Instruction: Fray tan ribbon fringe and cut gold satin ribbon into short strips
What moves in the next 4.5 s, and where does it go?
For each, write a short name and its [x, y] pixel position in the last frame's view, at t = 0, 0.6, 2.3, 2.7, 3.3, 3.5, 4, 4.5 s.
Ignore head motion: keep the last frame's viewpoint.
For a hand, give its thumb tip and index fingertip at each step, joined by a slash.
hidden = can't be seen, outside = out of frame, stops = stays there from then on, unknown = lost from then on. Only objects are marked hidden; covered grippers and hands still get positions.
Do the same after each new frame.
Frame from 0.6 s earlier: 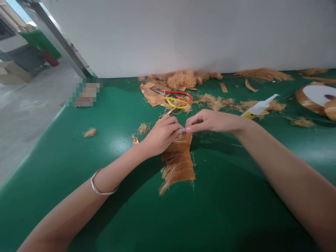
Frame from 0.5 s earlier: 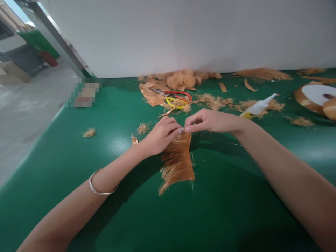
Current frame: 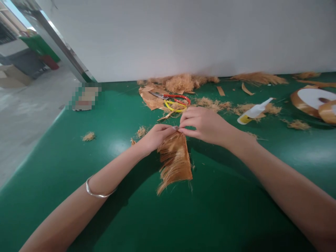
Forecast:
right hand: [180, 130]/[182, 132] [182, 134]/[185, 138] [184, 134]/[186, 139] [182, 133]/[184, 139] [183, 132]/[185, 138] [185, 133]/[185, 138] stops

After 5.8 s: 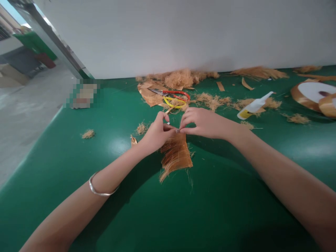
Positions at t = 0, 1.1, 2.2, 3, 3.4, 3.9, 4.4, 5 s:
frayed tan ribbon on thin wire: [176, 151] [176, 151] [177, 149] [176, 148] [177, 148] [177, 147] [177, 148] [176, 143]
left hand: [178, 131]/[168, 123] [181, 132]/[171, 124] [177, 133]/[176, 131] [179, 131]/[169, 123] [176, 129]/[167, 123] [175, 133]/[172, 130] [177, 131]/[168, 124] [175, 129]/[165, 121]
right hand: [181, 132]/[181, 134] [181, 129]/[186, 133] [184, 131]/[186, 134] [180, 127]/[182, 131] [179, 127]/[181, 130] [183, 130]/[184, 133] [179, 130]/[182, 132] [179, 125]/[177, 128]

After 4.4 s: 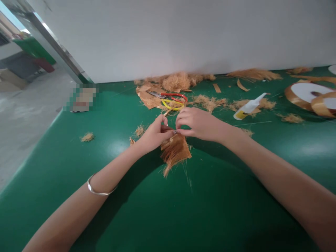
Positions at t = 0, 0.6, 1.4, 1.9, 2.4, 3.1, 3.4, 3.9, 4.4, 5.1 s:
frayed tan ribbon on thin wire: [175, 149] [175, 144] [176, 146] [174, 145] [173, 139] [174, 137] [176, 137] [180, 142] [182, 138] [168, 135]
left hand: [175, 132]/[166, 126] [173, 130]/[163, 123] [176, 135]/[170, 128] [175, 130]/[164, 122] [171, 127]/[160, 121] [174, 126]/[159, 121] [174, 126]/[159, 122] [175, 132]/[165, 132] [180, 141]/[173, 143] [174, 136]/[158, 129]
right hand: [177, 131]/[181, 133] [176, 127]/[175, 129] [179, 130]/[179, 133] [176, 128]/[179, 132] [197, 137]/[195, 140] [188, 142]/[188, 143] [190, 141]/[191, 143] [194, 141]/[193, 141] [198, 132]/[199, 135] [186, 134]/[184, 126]

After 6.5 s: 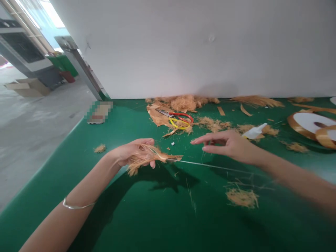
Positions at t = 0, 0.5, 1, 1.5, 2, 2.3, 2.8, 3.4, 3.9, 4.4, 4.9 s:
frayed tan ribbon on thin wire: [151, 156] [155, 141] [160, 142] [163, 146] [168, 147] [171, 146] [173, 148] [173, 161] [179, 171] [192, 152] [186, 170]
left hand: [152, 155]/[153, 146] [154, 143]/[154, 142] [157, 143]/[157, 137] [162, 139]/[164, 136] [161, 142]/[150, 148] [166, 152]/[163, 160] [175, 154]/[175, 159] [161, 141]/[161, 148] [183, 164]/[181, 164] [182, 160]/[180, 167] [193, 158]/[192, 161]
right hand: [204, 146]/[193, 142] [181, 141]/[176, 125] [174, 138]/[172, 134] [174, 140]/[172, 138] [177, 141]/[176, 141] [178, 141]/[178, 139] [179, 142]/[177, 141] [183, 142]/[181, 139] [193, 152]/[187, 149] [196, 152]/[191, 149] [203, 146]/[202, 146]

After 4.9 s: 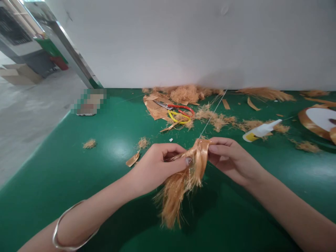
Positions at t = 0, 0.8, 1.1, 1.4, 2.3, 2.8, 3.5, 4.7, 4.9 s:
frayed tan ribbon on thin wire: [185, 176] [194, 171] [194, 157] [199, 156] [192, 181] [192, 175] [195, 180] [201, 153] [202, 150]
left hand: [194, 162]/[193, 165] [196, 171]/[194, 169] [186, 154]/[187, 154] [183, 155]/[192, 147] [192, 162]/[192, 172] [199, 170]/[193, 165] [199, 174]/[191, 165] [188, 154]/[197, 148] [185, 155]/[192, 147]
right hand: [206, 148]/[205, 147] [212, 151]/[209, 151] [208, 150]/[207, 150] [207, 149]/[205, 148] [210, 155]/[207, 153] [212, 156]/[214, 157] [211, 150]/[208, 149] [208, 140]/[207, 142] [210, 140]/[209, 142]

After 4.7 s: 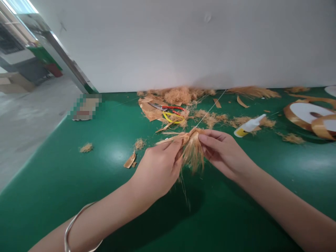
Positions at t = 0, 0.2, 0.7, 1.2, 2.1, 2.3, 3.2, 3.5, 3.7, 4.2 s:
frayed tan ribbon on thin wire: [192, 148] [193, 146] [193, 151] [189, 155] [184, 172] [186, 172] [181, 161] [179, 160] [178, 160] [179, 149]
left hand: [180, 150]/[188, 145] [178, 152]/[184, 144] [176, 159]/[186, 146] [173, 181]/[171, 182] [192, 148]/[183, 146] [191, 149]/[184, 147] [181, 146]/[181, 143] [182, 143]/[182, 142] [183, 143]/[181, 144] [175, 141]/[174, 142]
right hand: [197, 136]/[197, 138] [199, 136]/[198, 138] [197, 137]/[191, 137] [204, 134]/[205, 133] [193, 152]/[191, 152] [194, 152]/[192, 151] [190, 147]/[189, 150] [190, 145]/[187, 147] [190, 145]/[186, 147] [186, 145]/[182, 145]

